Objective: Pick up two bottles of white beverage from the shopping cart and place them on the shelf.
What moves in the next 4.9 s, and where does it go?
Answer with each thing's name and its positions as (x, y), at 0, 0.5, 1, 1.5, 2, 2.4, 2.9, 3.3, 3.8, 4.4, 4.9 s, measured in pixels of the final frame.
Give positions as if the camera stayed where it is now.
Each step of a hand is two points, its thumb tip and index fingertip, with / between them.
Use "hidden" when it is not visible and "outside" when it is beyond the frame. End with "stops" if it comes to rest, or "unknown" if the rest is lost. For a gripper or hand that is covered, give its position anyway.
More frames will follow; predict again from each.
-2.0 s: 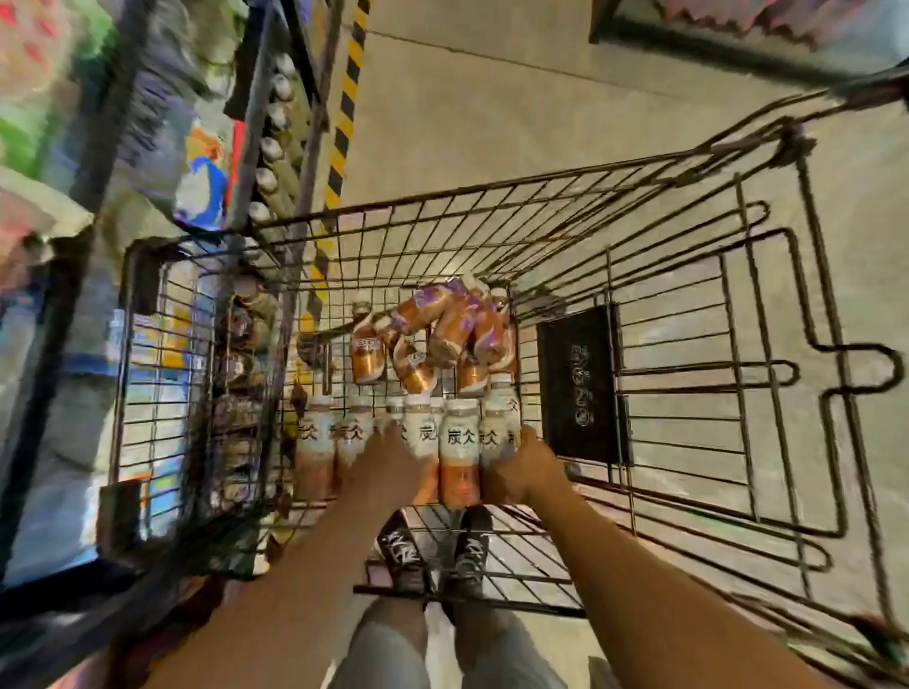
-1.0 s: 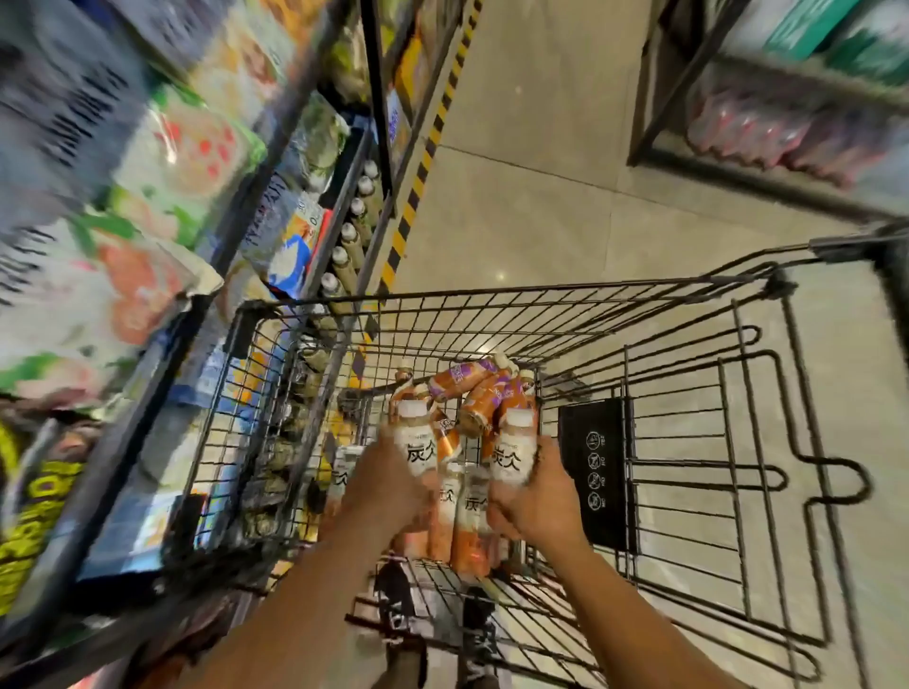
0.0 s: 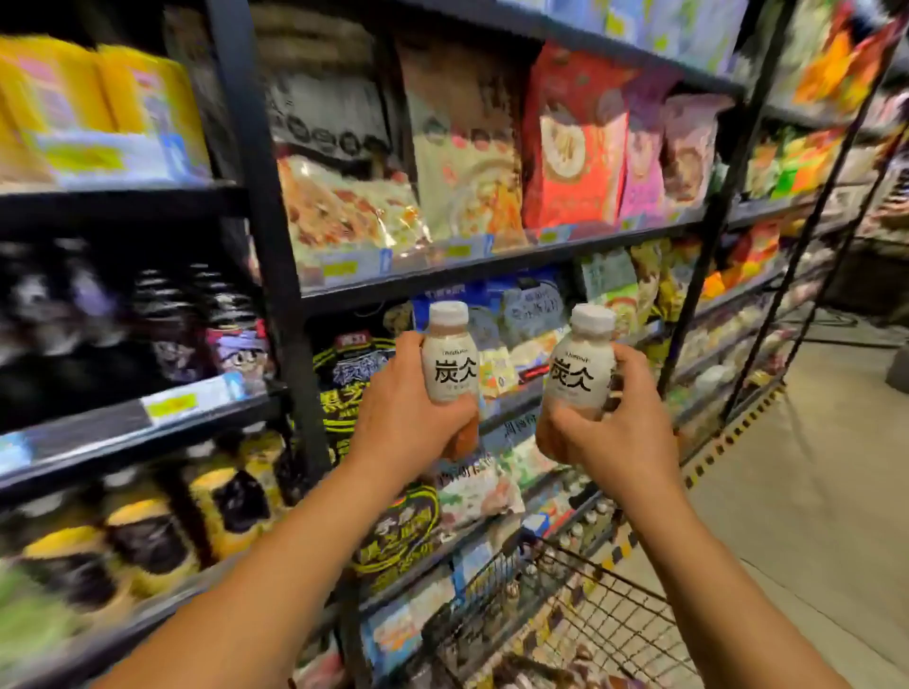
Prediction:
white and tan coffee bottle: (452, 378) outside outside outside outside outside outside outside outside outside outside
white and tan coffee bottle: (578, 381) (132, 384) outside outside outside outside outside outside outside outside outside
left hand: (476, 397)/(440, 356) outside outside outside outside outside outside outside outside outside outside
right hand: (555, 405)/(593, 352) (110, 432)/(161, 342) outside outside outside outside outside outside outside outside outside

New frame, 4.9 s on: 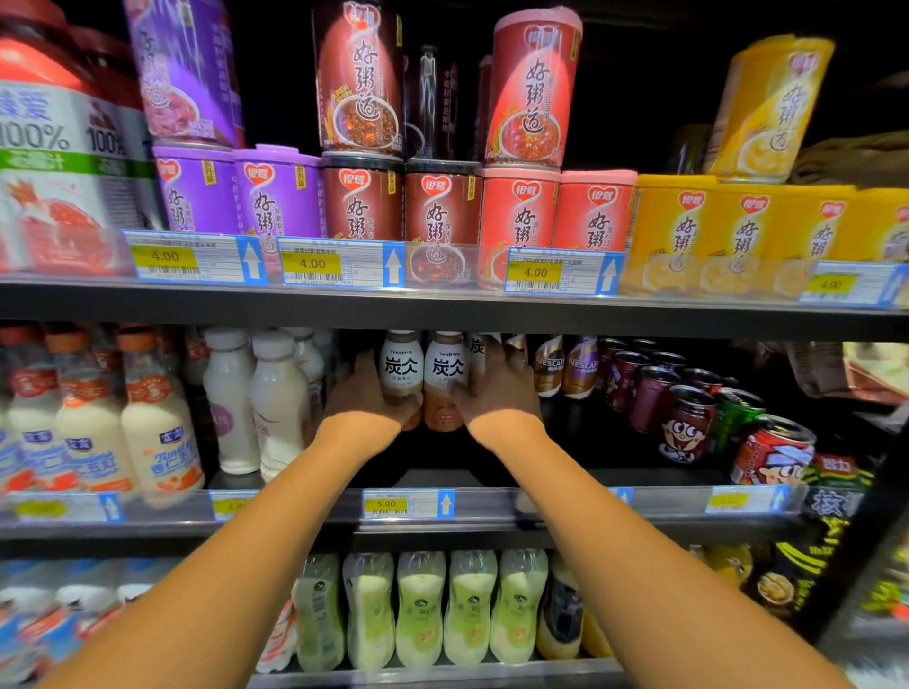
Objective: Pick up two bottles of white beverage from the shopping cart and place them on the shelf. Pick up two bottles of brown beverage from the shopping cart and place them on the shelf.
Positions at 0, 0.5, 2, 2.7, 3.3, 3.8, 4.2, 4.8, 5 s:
brown Nescafe bottle: hidden hidden outside outside outside outside outside outside (709, 528)
brown Nescafe bottle: hidden hidden outside outside outside outside outside outside (785, 505)
left hand: (423, 394)/(381, 365) (548, 466)/(518, 397) outside outside outside outside outside outside (748, 579)/(695, 525)
right hand: (452, 386)/(485, 342) (579, 455)/(608, 397) outside outside outside outside outside outside (817, 607)/(858, 571)

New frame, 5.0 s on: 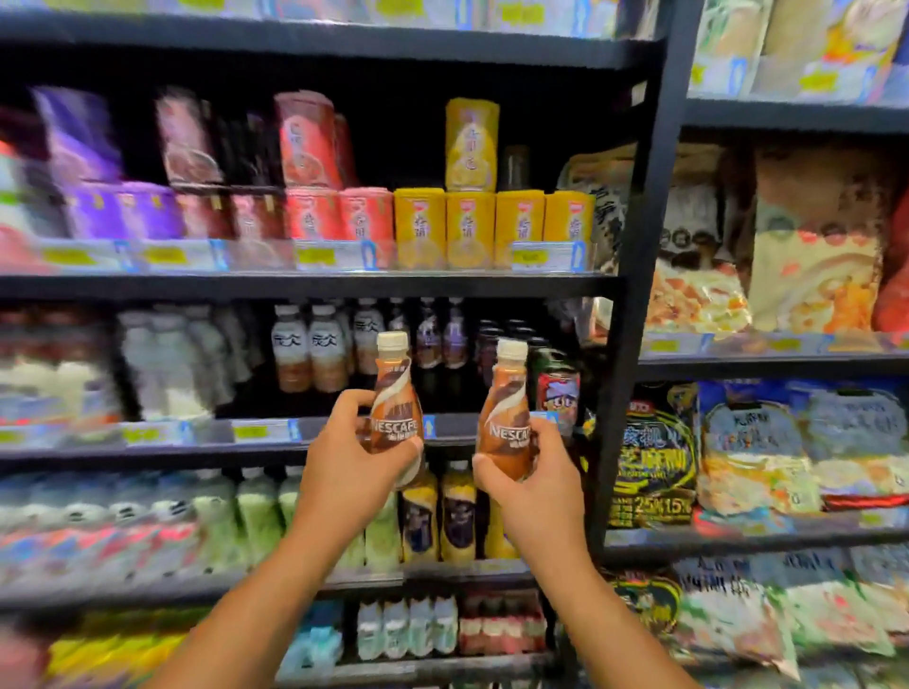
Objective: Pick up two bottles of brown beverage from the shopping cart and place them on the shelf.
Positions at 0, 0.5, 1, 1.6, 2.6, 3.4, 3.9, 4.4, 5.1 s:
brown Nescafe bottle: (395, 408) (358, 363) (386, 361) (387, 367) (394, 343) stops
brown Nescafe bottle: (506, 412) (448, 365) (445, 362) (435, 369) (428, 346) stops
left hand: (422, 440)/(390, 407) (375, 382)/(355, 368) (402, 388)/(379, 378) (398, 391)/(374, 394) (404, 342)/(394, 335) (402, 352)/(390, 343) (400, 354)/(388, 341) (393, 361)/(374, 357) (584, 498)/(581, 443)
right hand: (476, 460)/(503, 437) (423, 389)/(451, 385) (422, 389)/(454, 380) (410, 391)/(446, 389) (431, 346)/(436, 337) (431, 343)/(434, 338) (427, 337)/(431, 336) (429, 368)/(445, 364) (608, 510)/(652, 469)

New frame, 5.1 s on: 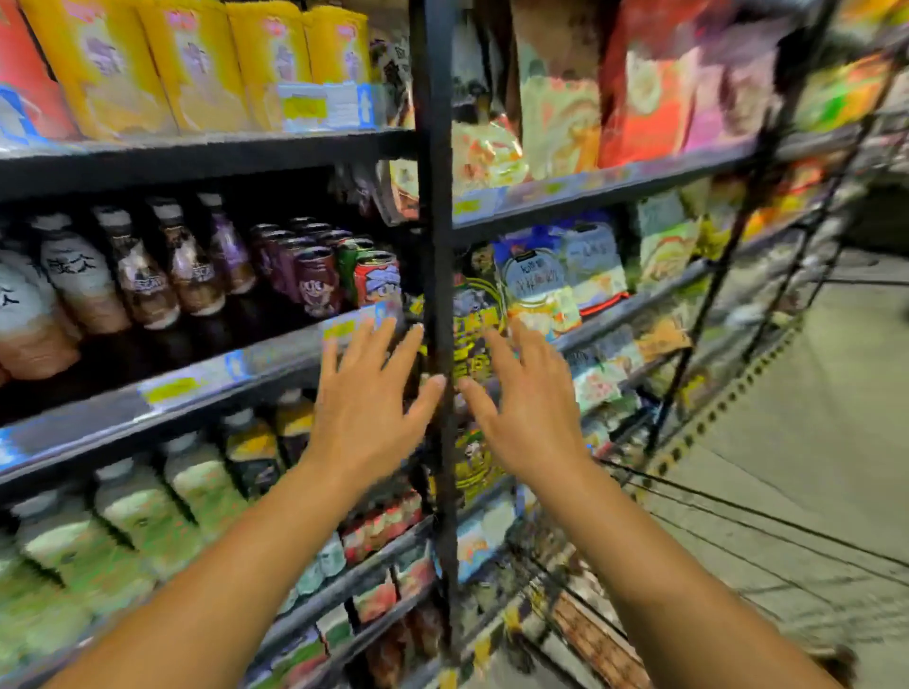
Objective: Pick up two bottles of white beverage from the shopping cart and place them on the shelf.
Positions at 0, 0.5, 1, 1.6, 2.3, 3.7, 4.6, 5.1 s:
white and tan coffee bottle: hidden (672, 554) (602, 592) (563, 613) (580, 568) (515, 294) outside outside
white and tan coffee bottle: hidden (690, 674) (690, 674) (679, 665) (675, 590) (617, 285) (76, 321) (99, 293)
left hand: (440, 371)/(418, 321) (721, 416)/(697, 379) (729, 514)/(712, 490) (599, 609)/(579, 581) (601, 563)/(589, 543) (539, 306)/(498, 257) outside outside
right hand: (462, 373)/(487, 323) (816, 440)/(844, 413) (780, 545)/(799, 532) (660, 671)/(686, 680) (654, 600)/(678, 587) (578, 318)/(609, 262) (65, 338)/(86, 286) (85, 311)/(137, 306)

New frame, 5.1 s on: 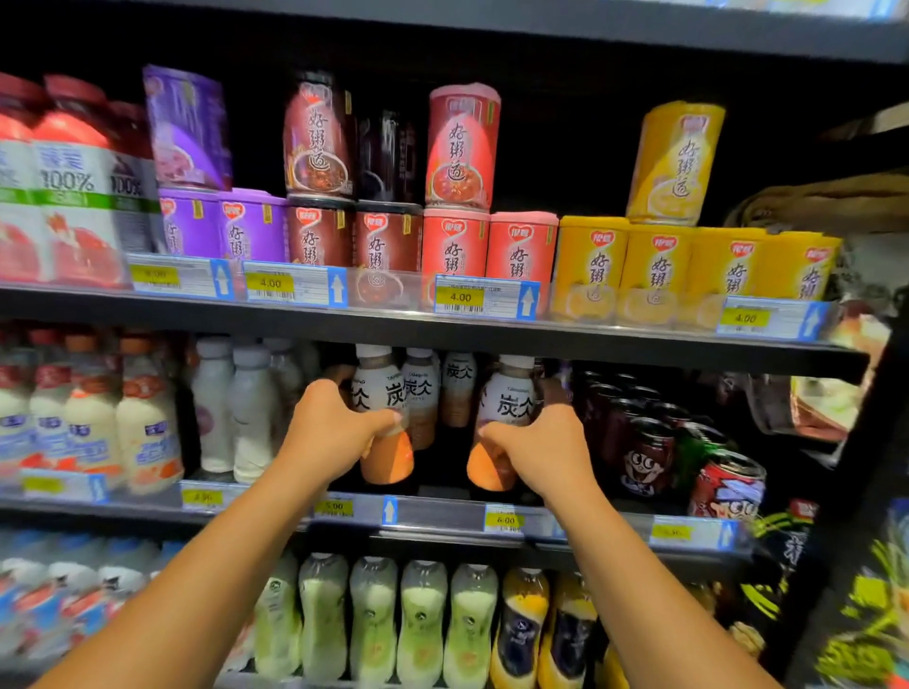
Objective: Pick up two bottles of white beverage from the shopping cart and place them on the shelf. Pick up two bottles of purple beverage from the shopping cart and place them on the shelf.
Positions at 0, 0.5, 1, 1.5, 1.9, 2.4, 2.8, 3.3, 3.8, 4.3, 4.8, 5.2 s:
white and tan coffee bottle: (381, 415) (345, 422) (347, 425) (357, 418) (362, 410) (364, 410) (368, 410) (365, 410) (350, 402) (350, 402) hidden hidden
white and tan coffee bottle: (503, 422) (459, 433) (460, 433) (460, 421) (457, 403) (457, 402) (458, 403) (457, 402) (460, 398) (460, 398) (460, 398) hidden
left hand: (399, 415)/(364, 422) (367, 434)/(335, 421) (361, 444)/(342, 418) (354, 440)/(332, 413) (371, 418)/(348, 394) (368, 425)/(354, 392) (379, 425)/(354, 400) (365, 434)/(354, 405) (357, 412)/(319, 438) (420, 450)/(413, 404) outside/(908, 576) outside
right hand: (483, 429)/(516, 438) (436, 446)/(473, 459) (434, 447)/(470, 449) (458, 440)/(479, 424) (452, 409)/(476, 377) (448, 404)/(477, 374) (449, 406)/(477, 377) (446, 408)/(479, 376) (450, 423)/(476, 435) (503, 478)/(544, 429) outside unknown

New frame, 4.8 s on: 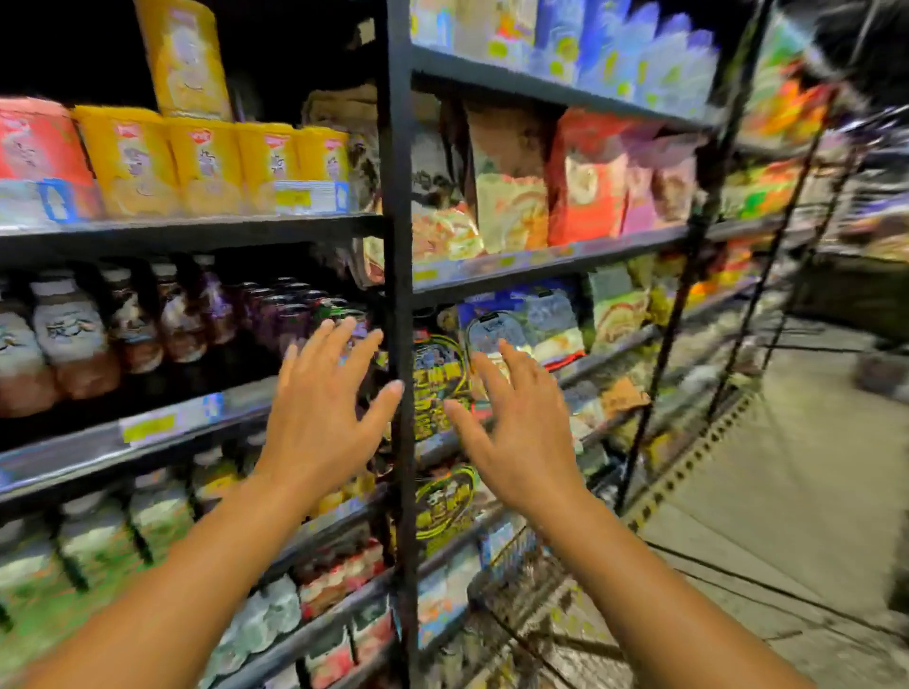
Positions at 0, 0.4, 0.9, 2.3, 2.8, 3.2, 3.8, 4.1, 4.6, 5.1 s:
purple-label Nescafe bottle: hidden hidden (701, 554) (666, 679) (658, 676) (660, 595) (621, 411) (554, 367) (396, 353) (164, 383)
purple-label Nescafe bottle: hidden hidden (724, 565) (694, 688) (699, 683) (708, 623) (692, 429) (616, 367) (479, 334) (294, 344)
left hand: (397, 380)/(378, 334) (635, 399)/(612, 355) (692, 415)/(680, 388) (676, 666)/(670, 642) (661, 651)/(655, 639) (663, 586)/(655, 572) (630, 432)/(612, 417) (563, 410)/(549, 389) (413, 399)/(394, 368) (204, 436)/(165, 399)
right hand: (450, 397)/(475, 354) (718, 429)/(742, 399) (772, 453)/(811, 437) (685, 678)/outside (692, 669)/(701, 686) (702, 629)/(715, 630) (674, 463)/(697, 453) (603, 411)/(619, 395) (473, 389)/(481, 366) (290, 405)/(302, 359)

